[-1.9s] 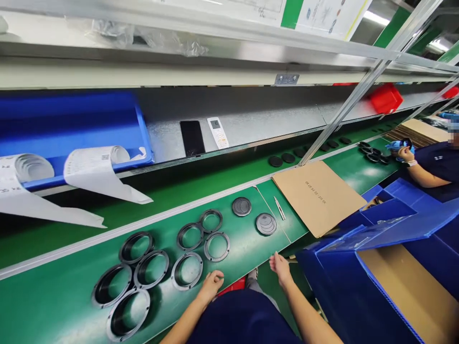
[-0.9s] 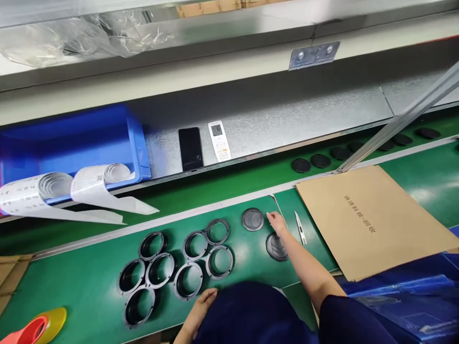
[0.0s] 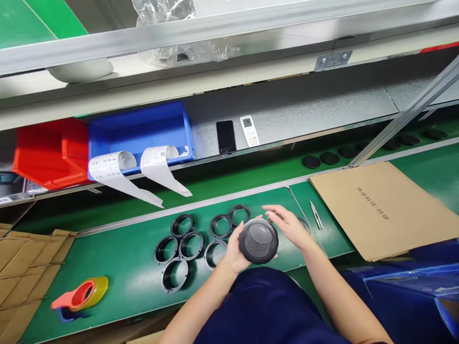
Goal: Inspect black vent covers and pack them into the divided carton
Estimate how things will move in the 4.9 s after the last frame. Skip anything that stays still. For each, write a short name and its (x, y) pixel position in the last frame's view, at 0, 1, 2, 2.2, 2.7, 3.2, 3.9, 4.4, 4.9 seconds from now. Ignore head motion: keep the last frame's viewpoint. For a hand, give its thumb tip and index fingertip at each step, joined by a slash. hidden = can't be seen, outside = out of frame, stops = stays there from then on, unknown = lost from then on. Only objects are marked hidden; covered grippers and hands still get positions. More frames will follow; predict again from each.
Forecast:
black round vent cover: (258, 241) (255, 246) (254, 245) (255, 244) (252, 243) (245, 244) (237, 254) (237, 261) (217, 264)
left hand: (244, 221)/(262, 220) (229, 235)/(250, 226) (232, 237)/(248, 226) (233, 237)/(250, 229) (232, 236)/(250, 230) (225, 236)/(240, 230) (212, 254)/(228, 240) (213, 262)/(226, 248) (175, 277)/(189, 264)
right hand: (270, 214)/(262, 210) (282, 248)/(271, 241) (270, 255)/(255, 244) (272, 248)/(255, 241) (270, 245)/(253, 239) (261, 237)/(245, 238) (249, 239)/(234, 246) (245, 243)/(233, 253) (209, 261)/(199, 267)

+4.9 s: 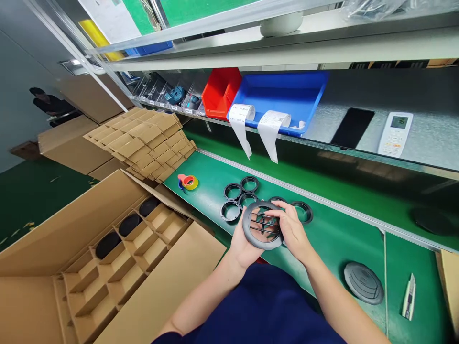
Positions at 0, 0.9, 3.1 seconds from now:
black round vent cover: (265, 226) (232, 226) (270, 210)
left hand: (249, 208)/(263, 208) (228, 215)/(234, 213) (243, 214)/(250, 213)
right hand: (281, 218)/(266, 215) (229, 244)/(233, 217) (275, 201)/(276, 198)

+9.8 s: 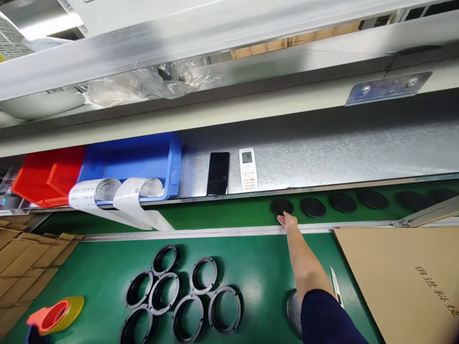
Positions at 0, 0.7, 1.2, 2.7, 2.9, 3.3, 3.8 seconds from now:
black round vent cover: (282, 206) (169, 334) outside outside outside outside outside
right hand: (283, 207)/(282, 209) outside outside outside outside outside outside

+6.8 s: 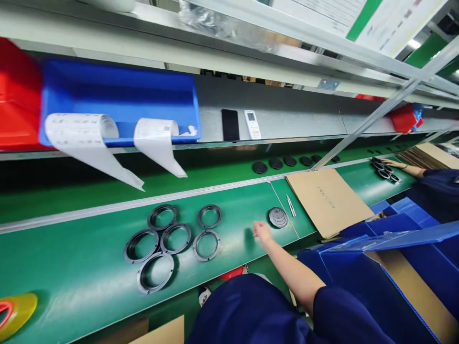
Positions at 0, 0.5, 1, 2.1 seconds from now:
black round vent cover: (278, 218) (265, 209) (239, 223) (237, 246)
right hand: (249, 222)/(249, 224) (273, 207)/(275, 216) (262, 226)/(262, 234) (275, 233)/(262, 231)

